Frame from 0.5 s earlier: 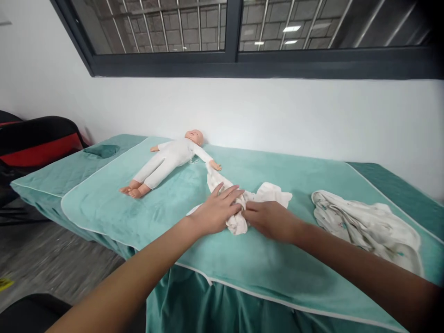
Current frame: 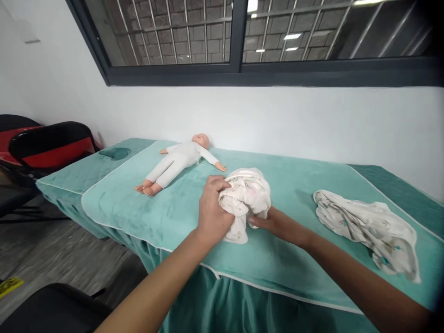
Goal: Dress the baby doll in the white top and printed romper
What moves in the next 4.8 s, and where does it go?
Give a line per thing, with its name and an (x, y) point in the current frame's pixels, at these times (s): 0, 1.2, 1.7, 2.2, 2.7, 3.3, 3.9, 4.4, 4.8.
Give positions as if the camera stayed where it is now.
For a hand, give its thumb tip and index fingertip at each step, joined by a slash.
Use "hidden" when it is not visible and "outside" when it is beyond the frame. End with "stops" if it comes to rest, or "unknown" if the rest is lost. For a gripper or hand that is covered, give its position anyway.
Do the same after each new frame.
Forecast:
bundle of white baby clothes: (245, 199) outside outside outside stops
left hand: (235, 197)/(229, 187) outside outside (158, 197)/(143, 190) (171, 196)/(165, 193) stops

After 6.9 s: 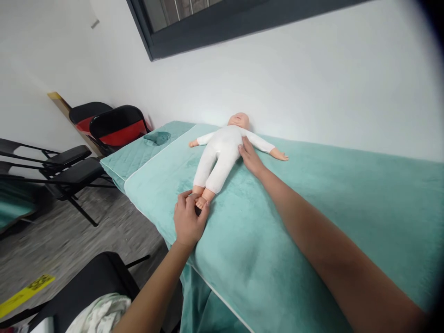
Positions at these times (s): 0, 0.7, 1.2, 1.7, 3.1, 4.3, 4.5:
left hand: (206, 203)/(200, 197) (241, 233)/(238, 212) (320, 299)/(309, 264) outside/(427, 277) outside/(403, 321) unknown
right hand: (239, 145)/(240, 136) outside unknown

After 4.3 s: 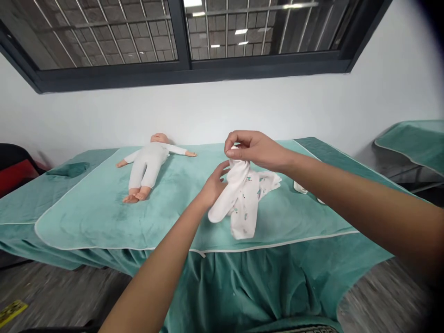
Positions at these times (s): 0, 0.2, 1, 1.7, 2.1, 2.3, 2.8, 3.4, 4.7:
white top with printed sleeves: (242, 196) (245, 201) (220, 210) (227, 190) (228, 189) (224, 190) (222, 186) (221, 178) (219, 176)
left hand: (236, 180)/(236, 164) (244, 183)/(242, 182) (218, 172)/(222, 167) (176, 175)/(176, 170) (189, 169)/(185, 168) (198, 175)/(198, 168) (207, 172)/(203, 167) (210, 168)/(204, 163) (191, 198)/(197, 196)
right hand: (227, 153)/(228, 153) (234, 141)/(235, 140) (221, 179)/(226, 181) (268, 166)/(261, 163) (258, 160)/(256, 156) (239, 170)/(236, 165) (230, 172)/(230, 165) (228, 166)/(230, 160) (248, 188)/(244, 190)

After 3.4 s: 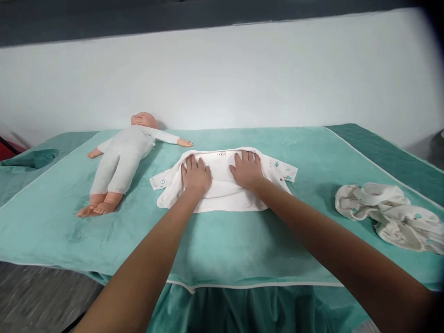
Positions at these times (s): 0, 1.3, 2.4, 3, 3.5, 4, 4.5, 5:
white top with printed sleeves: (222, 181) (220, 183) (222, 186) (223, 188) (220, 188) (223, 189) stops
left hand: (207, 166)/(200, 158) (175, 215)/(185, 211) (172, 218)/(180, 219) (171, 217)/(178, 215) (164, 206)/(153, 190) (156, 184)/(151, 173) (150, 182)/(147, 173) (148, 184)/(149, 180)
right hand: (232, 165)/(237, 155) (262, 204)/(255, 204) (297, 161)/(296, 159) (281, 167)/(276, 168) (212, 182)/(210, 174) (195, 172)/(193, 169) (191, 174)/(193, 166) (177, 217)/(187, 193)

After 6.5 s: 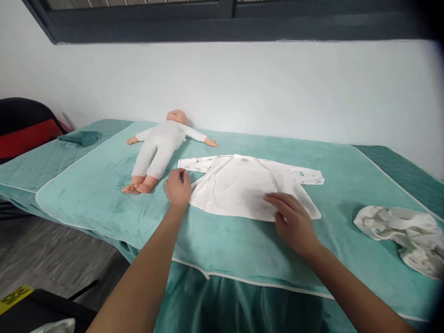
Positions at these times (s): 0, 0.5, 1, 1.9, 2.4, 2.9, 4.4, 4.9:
left hand: (185, 172)/(186, 172) (187, 173)/(187, 173) (187, 173)/(188, 174) (187, 173)/(188, 174) (186, 173)/(187, 173) (186, 173)/(187, 174) (153, 194)/(139, 181) (157, 183)/(151, 175)
right hand: (278, 209)/(263, 199) (224, 175)/(222, 165) (204, 209)/(203, 192) (245, 171)/(252, 162) (248, 175)/(255, 166) unknown

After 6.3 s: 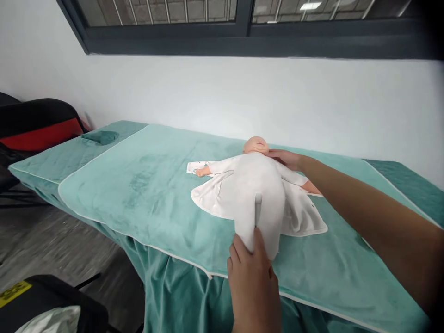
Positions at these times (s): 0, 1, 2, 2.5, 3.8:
white top with printed sleeves: (291, 208) (229, 205) (229, 200) (229, 191) (235, 187)
left hand: (256, 269)/(256, 232) (227, 186)/(227, 180) (227, 166)/(230, 170) (226, 163)/(225, 171) (248, 160)/(247, 158)
right hand: (263, 155)/(257, 155) (217, 166)/(216, 163) (227, 170)/(231, 165) (287, 168)/(287, 165) (271, 175)/(268, 165)

